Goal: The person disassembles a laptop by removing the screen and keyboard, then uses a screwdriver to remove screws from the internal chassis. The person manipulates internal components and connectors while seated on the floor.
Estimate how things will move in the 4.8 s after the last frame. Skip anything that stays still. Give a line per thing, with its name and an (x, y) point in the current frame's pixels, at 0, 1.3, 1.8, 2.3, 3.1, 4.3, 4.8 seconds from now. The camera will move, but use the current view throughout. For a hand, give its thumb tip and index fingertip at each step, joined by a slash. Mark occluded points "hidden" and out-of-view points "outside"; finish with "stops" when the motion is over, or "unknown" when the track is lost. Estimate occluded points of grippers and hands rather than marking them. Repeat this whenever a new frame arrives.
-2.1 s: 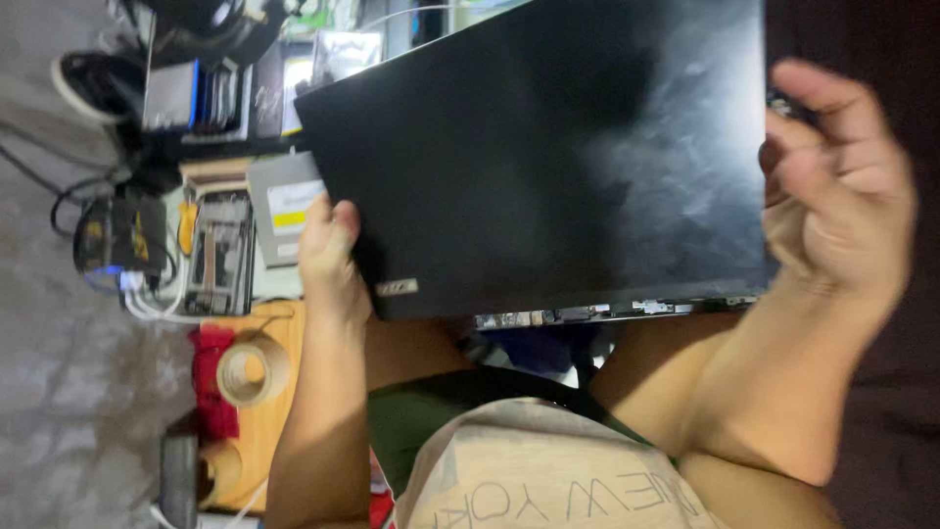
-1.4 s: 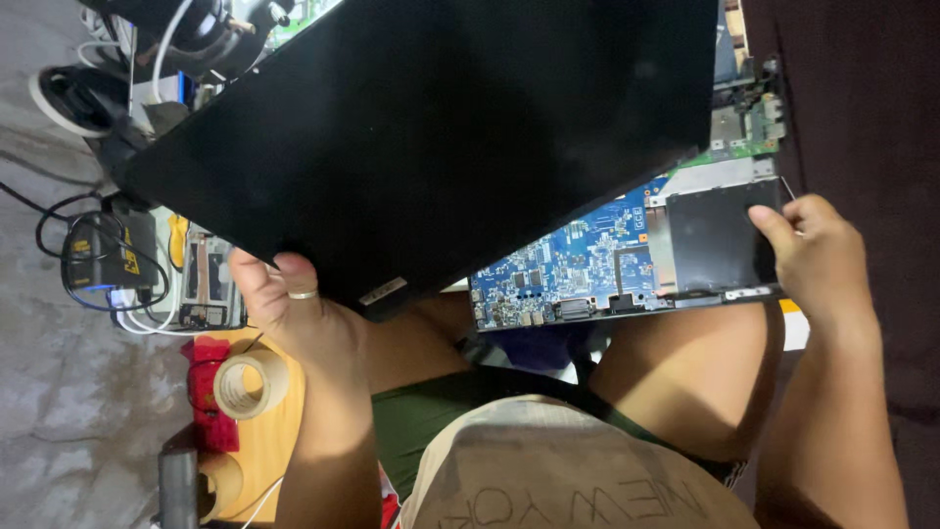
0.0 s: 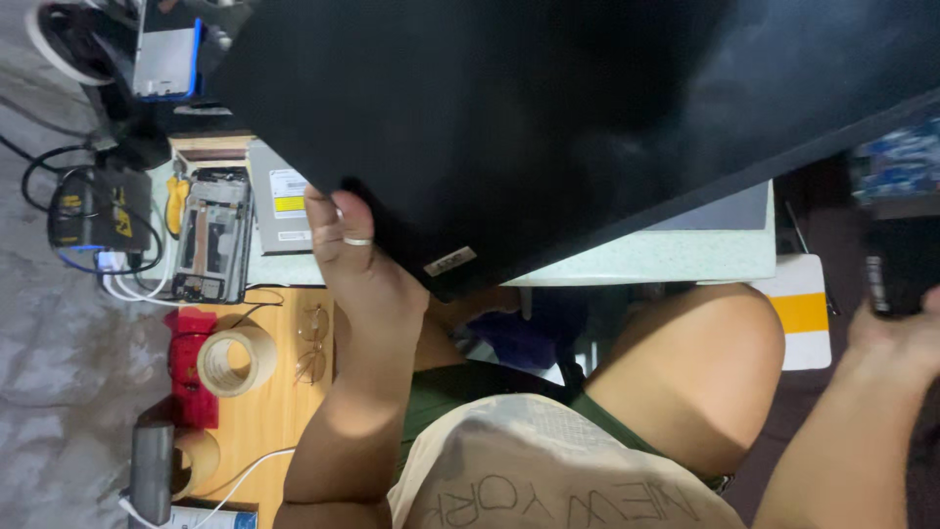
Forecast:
black Acer laptop screen lid: (543, 96) (633, 103) (650, 186) (630, 194) (662, 211) (705, 163) (637, 68)
laptop keyboard and palmrest panel: hidden hidden hidden hidden (677, 327) (683, 263) (652, 211)
laptop base with blue motherboard: (899, 206) (890, 254) stops
left hand: (348, 198)/(348, 151) (453, 196)/(427, 155) (465, 173)/(463, 140) (466, 210)/(447, 162) (524, 345)/(538, 265) (527, 264)/(506, 208) (478, 48)/(460, 32)
right hand: outside/(934, 238) outside/(929, 108) (830, 158)/(841, 111) (818, 142)/(812, 101) (845, 148)/(808, 126) (854, 165)/(843, 139) (819, 174)/(810, 135)

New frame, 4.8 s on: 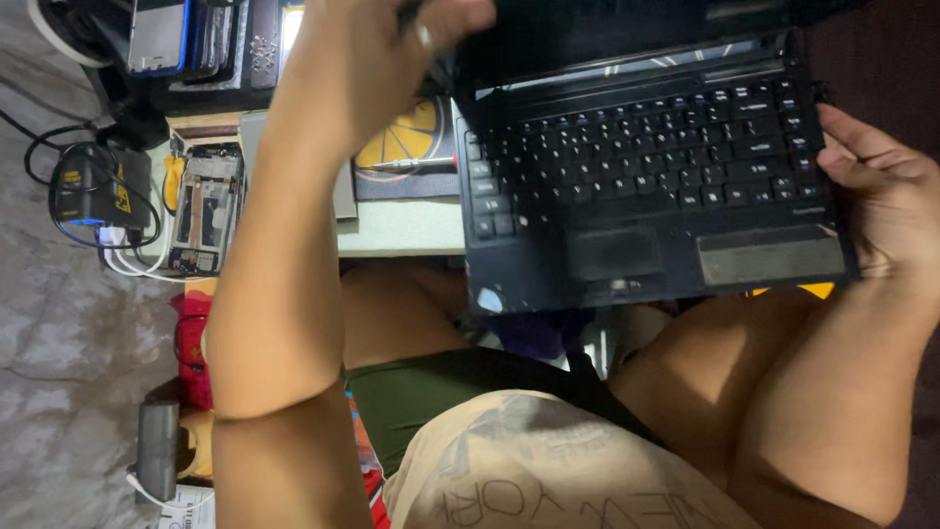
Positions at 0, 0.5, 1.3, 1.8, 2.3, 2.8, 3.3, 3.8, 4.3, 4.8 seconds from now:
black Acer laptop screen lid: (632, 29) (598, 26) outside outside outside outside outside outside outside (618, 4)
laptop keyboard and palmrest panel: (654, 191) (648, 192) (665, 208) (686, 225) (710, 222) (665, 182) (655, 69) (665, 74) (684, 65) (869, 116)
left hand: (472, 10)/outside (457, 46)/outside (481, 19)/outside outside outside outside (508, 7)/outside (473, 24)/outside outside outside
right hand: (823, 147)/(813, 108) (813, 164)/(806, 117) (842, 150)/(820, 135) (861, 178)/(859, 184) (901, 166)/(894, 167) (884, 131)/(871, 123) (875, 87)/(859, 78) (883, 85)/(871, 83) (904, 91)/(891, 95) outside/(928, 124)

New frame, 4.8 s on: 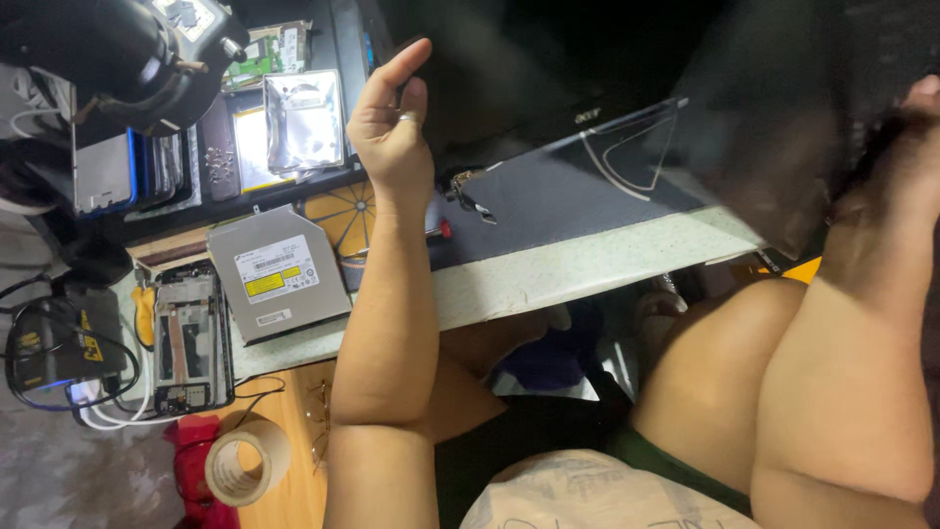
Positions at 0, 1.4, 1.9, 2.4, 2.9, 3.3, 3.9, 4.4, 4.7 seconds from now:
black Acer laptop screen lid: (558, 66) outside outside (934, 132) (930, 102) (914, 99) hidden hidden hidden
laptop keyboard and palmrest panel: (837, 103) hidden (681, 105) (664, 129) (633, 137) (642, 141) (653, 128) hidden hidden
silver screwdriver with red cap: (436, 232) (436, 232) (436, 232) (436, 232) (436, 232) (436, 232) (436, 232) (391, 256) (411, 240)
left hand: (419, 87)/(417, 48) (921, 250)/(919, 218) (835, 243)/(833, 224) (794, 271)/(795, 257) (757, 326)/(760, 317) (842, 264)/(842, 253) (542, 314)/(552, 306) (448, 269)/(459, 233) (411, 244)/(414, 217)
right hand: (922, 101)/(900, 100) outside/(928, 133) (913, 128)/(900, 135) (866, 108)/(854, 109) (843, 96)/(827, 100) (846, 110)/(834, 110) (830, 94)/(813, 82) unknown

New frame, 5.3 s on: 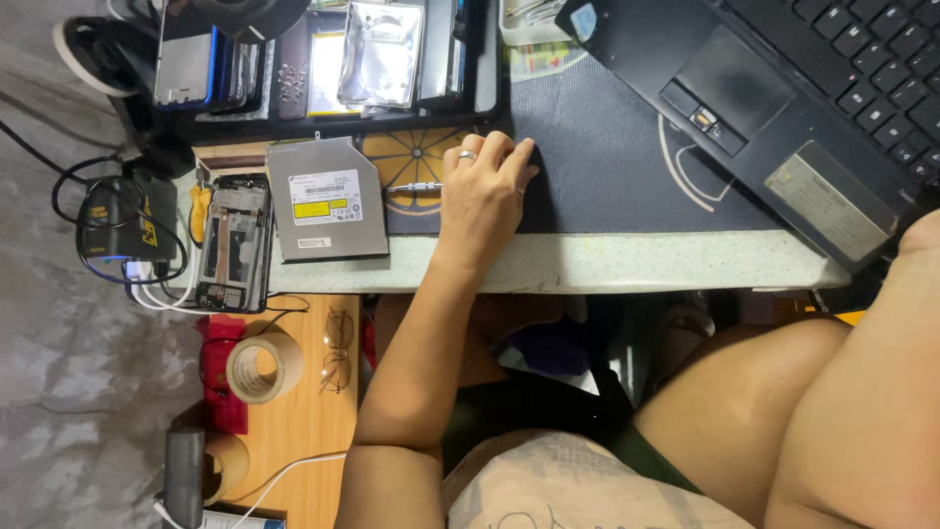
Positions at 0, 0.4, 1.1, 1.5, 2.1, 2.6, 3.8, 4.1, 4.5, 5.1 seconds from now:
laptop keyboard and palmrest panel: hidden hidden hidden hidden (618, 136) (590, 139) (379, 132) (608, 121) (663, 170) (680, 189)
left hand: (532, 167)/(529, 143) (536, 154)/(535, 155) (420, 178)/(420, 164) (447, 164)/(442, 145) (433, 191)/(431, 160) (413, 200)/(405, 167) (439, 297)/(406, 319) (584, 265)/(566, 221) (441, 197)/(454, 171) (493, 243)/(487, 235)

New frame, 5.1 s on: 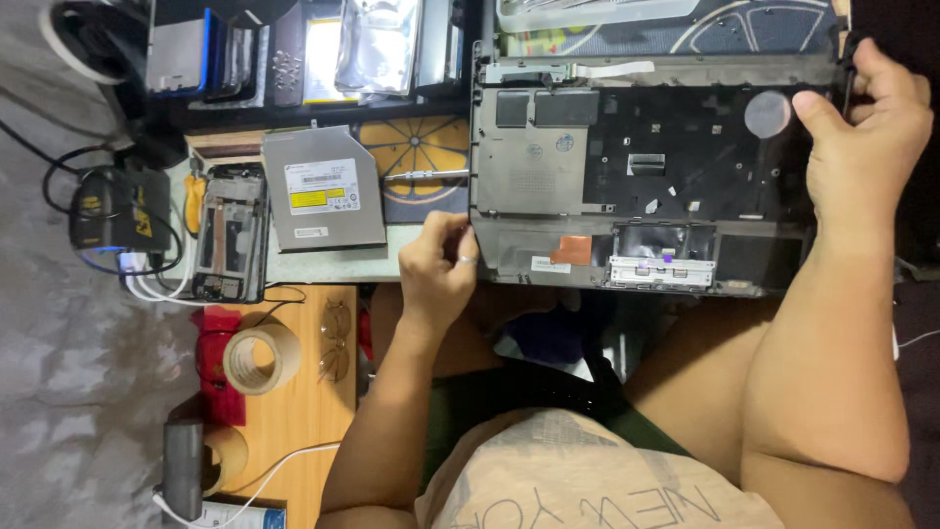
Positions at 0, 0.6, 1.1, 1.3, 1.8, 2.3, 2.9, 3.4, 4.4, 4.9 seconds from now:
laptop keyboard and palmrest panel: (654, 173) (659, 178) (654, 182) (653, 183) (650, 182) (647, 184) (643, 184) (649, 187) (658, 194) (668, 195)
left hand: (469, 230)/(462, 222) (485, 237)/(481, 235) (490, 248)/(484, 246) (489, 248)/(484, 246) (490, 249)/(486, 243) (486, 245)/(486, 239) (494, 244)/(492, 236) (662, 302)/(676, 263) (653, 297)/(663, 280) (657, 302)/(661, 281)
right hand: (799, 117)/(852, 59) (666, 187)/(672, 149) (664, 192)/(670, 187) (662, 198)/(668, 189) (659, 181)/(667, 175) (653, 185)/(653, 178) (658, 175)/(659, 172) (663, 178)/(667, 161) (667, 178)/(674, 160) (747, 210)/(753, 198)

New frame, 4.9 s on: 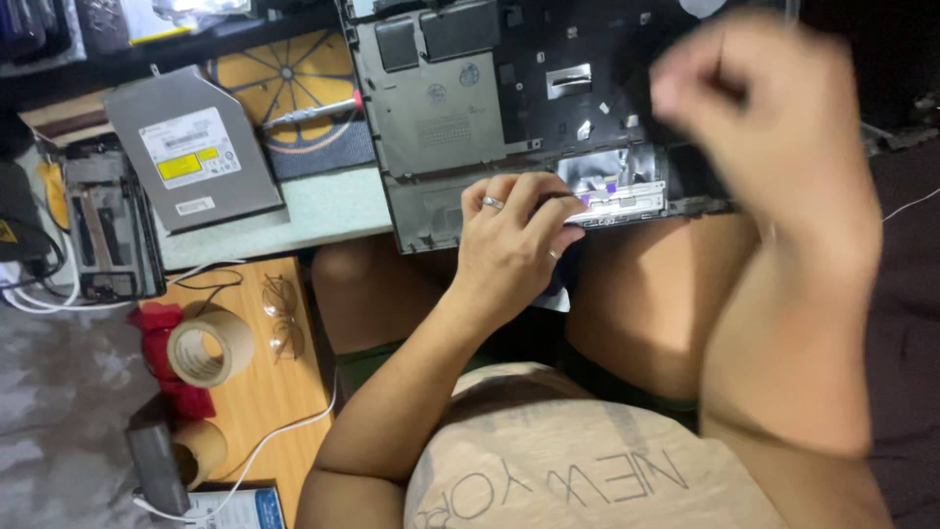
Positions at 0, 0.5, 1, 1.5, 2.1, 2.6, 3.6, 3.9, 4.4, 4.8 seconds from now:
left hand: (577, 232)/(575, 208) (577, 228)/(577, 206) (576, 228)/(572, 205) (573, 210)/(573, 199) (570, 208)/(573, 181) (582, 213)/(578, 187) (575, 194)/(572, 195) stops
right hand: (666, 100)/(671, 82) (630, 206)/(635, 201) (629, 201)/(637, 187) (627, 190)/(639, 193) (635, 209)/(649, 165) (633, 195)/(647, 177) (625, 185)/(636, 164) (618, 187)/(617, 167) (618, 186)/(615, 171) (618, 183)/(624, 173)

